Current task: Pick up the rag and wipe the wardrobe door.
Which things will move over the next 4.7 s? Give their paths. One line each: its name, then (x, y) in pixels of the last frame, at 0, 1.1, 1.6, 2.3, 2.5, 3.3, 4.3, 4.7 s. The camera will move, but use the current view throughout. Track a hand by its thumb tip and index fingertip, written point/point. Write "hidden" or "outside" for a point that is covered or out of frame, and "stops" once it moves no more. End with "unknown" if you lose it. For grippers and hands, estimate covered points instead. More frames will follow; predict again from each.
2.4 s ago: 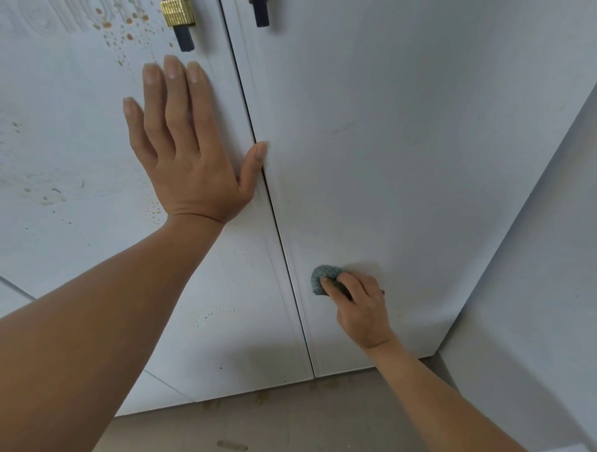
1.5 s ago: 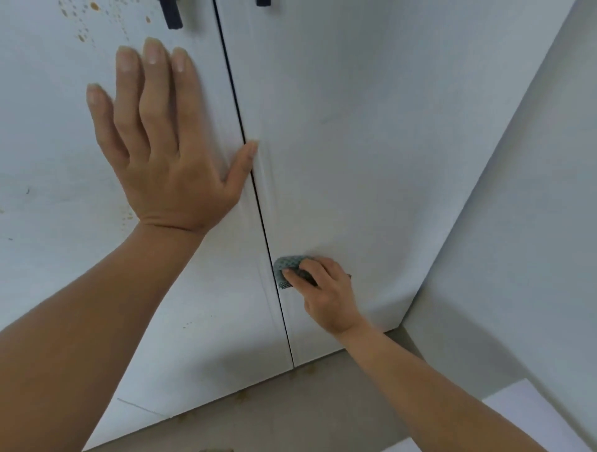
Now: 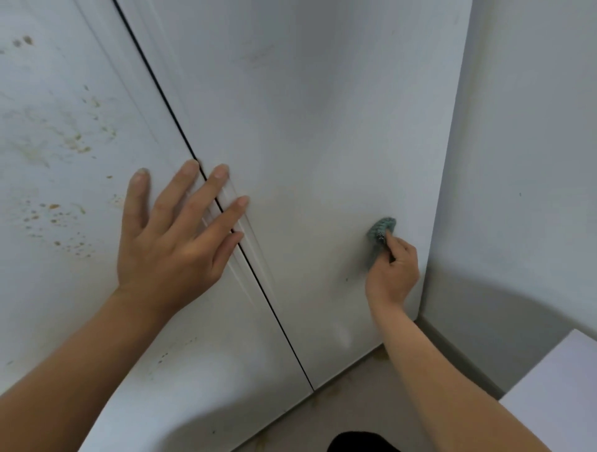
green-gray cleaning rag: (382, 231) (297, 247) (290, 309) (325, 298) (334, 305) (343, 293) (393, 254) (383, 262)
left hand: (233, 223)/(230, 190) (226, 289)/(221, 265) (245, 310)/(245, 283) (268, 313)/(270, 290) (268, 313)/(270, 290) (266, 313)/(268, 291) (269, 313)/(268, 292) (268, 313)/(269, 296)
right hand: (382, 249)/(381, 232) (310, 268)/(297, 249) (291, 321)/(293, 308) (318, 309)/(331, 291) (324, 313)/(339, 297) (338, 303)/(351, 289) (387, 271)/(393, 255) (381, 276)/(383, 264)

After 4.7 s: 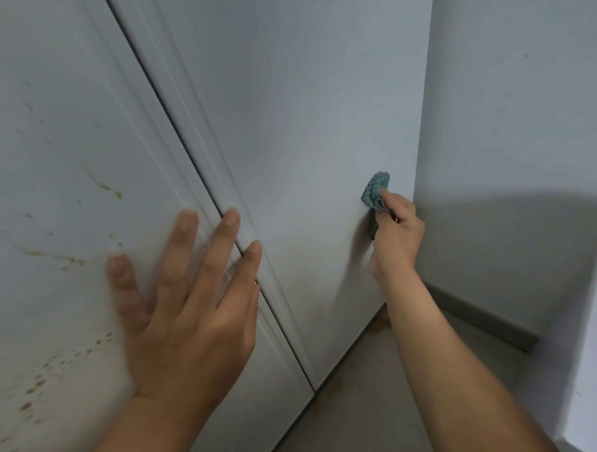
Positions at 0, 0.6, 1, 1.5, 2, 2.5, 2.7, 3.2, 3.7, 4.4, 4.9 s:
green-gray cleaning rag: (376, 191) (370, 213) (353, 240) (297, 295) (401, 256) (402, 228) (404, 225) (384, 243) (359, 271) (342, 294) (298, 330)
left hand: (242, 274)/(239, 246) (242, 395)/(261, 350) (242, 388)/(262, 349) (251, 384)/(263, 354) (248, 331)/(252, 316) (254, 336)/(258, 317) stops
right hand: (375, 213)/(379, 191) (370, 237)/(367, 212) (352, 258)/(352, 235) (309, 308)/(299, 290) (397, 268)/(398, 251) (396, 243)/(401, 227) (399, 240)/(404, 224) (375, 258)/(378, 240) (353, 292)/(357, 273) (337, 312)/(344, 291) (301, 346)/(302, 327)

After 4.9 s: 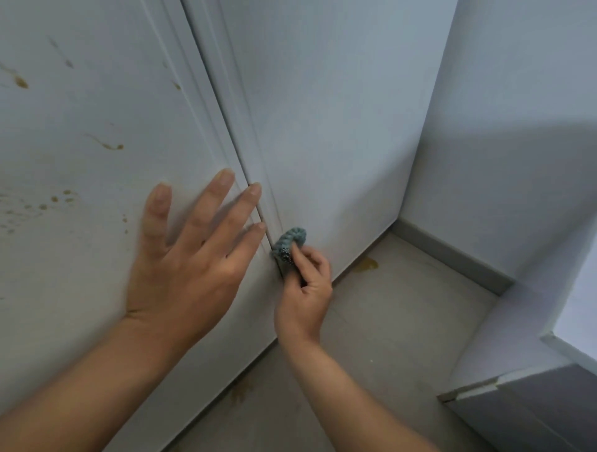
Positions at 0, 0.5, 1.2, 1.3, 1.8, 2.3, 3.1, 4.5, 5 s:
green-gray cleaning rag: (287, 246) (404, 224) (387, 209) (391, 206) (369, 219) (334, 248) (303, 280) hidden (384, 231)
right hand: (289, 263)/(292, 241) (392, 235)/(400, 220) (383, 218)/(390, 205) (386, 215)/(393, 203) (362, 232)/(370, 214) (334, 259)/(339, 241) (309, 293)/(307, 273) unknown

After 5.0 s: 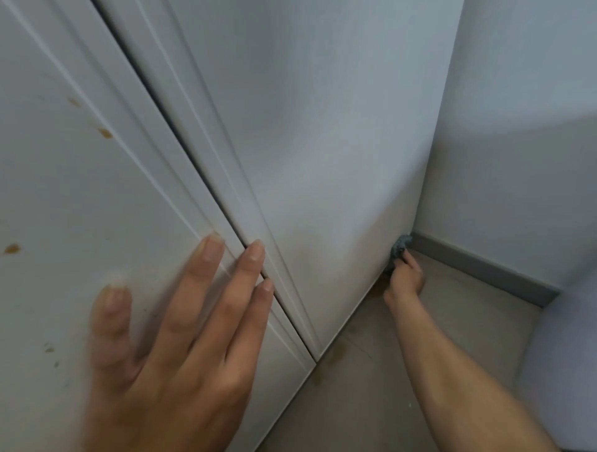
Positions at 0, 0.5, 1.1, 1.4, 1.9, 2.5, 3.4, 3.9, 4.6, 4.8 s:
green-gray cleaning rag: (400, 249) (397, 249) (383, 265) (381, 270) (353, 305) (340, 330) (394, 273) (378, 295) (328, 366) (302, 406)
left hand: (249, 320)/(251, 286) (273, 325)/(269, 275) (247, 312)/(249, 286) (245, 316)/(251, 288) (244, 314)/(250, 285) (241, 312)/(248, 284) unknown
right hand: (392, 262)/(399, 249) (388, 263)/(396, 251) (374, 278)/(382, 265) (372, 281)/(378, 265) (351, 320)/(355, 304) (343, 346)/(344, 325) (403, 281)/(405, 277) (385, 309)/(378, 294) (333, 390)/(328, 359) (310, 432)/(303, 410)

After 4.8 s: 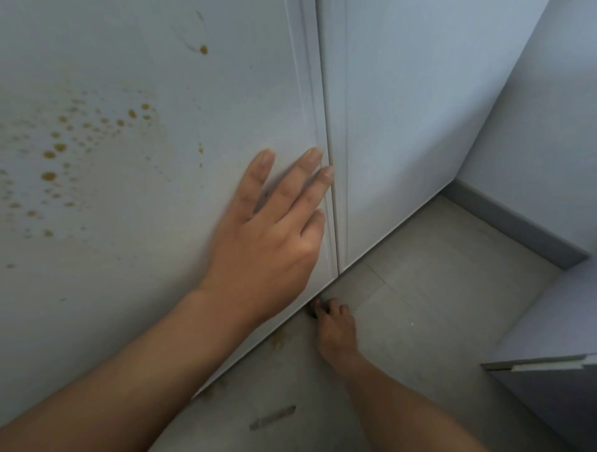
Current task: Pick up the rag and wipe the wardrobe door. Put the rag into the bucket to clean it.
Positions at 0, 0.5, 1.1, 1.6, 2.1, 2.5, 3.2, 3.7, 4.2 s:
green-gray cleaning rag: (318, 307) (372, 299) hidden hidden hidden hidden outside outside outside
left hand: (310, 217)/(304, 218) (376, 263)/(381, 254) unknown
right hand: (323, 325)/(318, 311) (373, 288)/(371, 282) unknown

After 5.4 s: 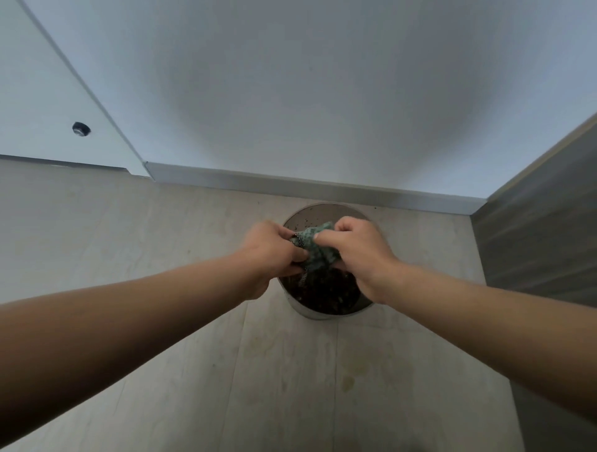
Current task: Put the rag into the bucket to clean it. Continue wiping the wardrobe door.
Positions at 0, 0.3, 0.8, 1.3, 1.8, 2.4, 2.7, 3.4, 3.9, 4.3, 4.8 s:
green-gray cleaning rag: (314, 246) (315, 253) (316, 263) (317, 272) (314, 260) (334, 237) (330, 251) (325, 251) (328, 266) (333, 236) hidden
left hand: (305, 257)/(306, 250) (307, 261)/(327, 257) (307, 278)/(318, 270) (306, 274)/(313, 269) (291, 268)/(301, 264) (344, 241)/(340, 241) (315, 259)/(324, 256) (333, 271)/(326, 269) (325, 271)/(322, 276) (312, 238)/(310, 241) unknown
right hand: (308, 236)/(329, 242) (314, 218)/(319, 229) (320, 228)/(310, 245) (320, 225)/(315, 246) (304, 224)/(303, 243) (334, 247)/(319, 222) (351, 202)/(317, 235) (328, 220)/(320, 236) (316, 224)/(314, 246) (369, 177)/(333, 221) unknown

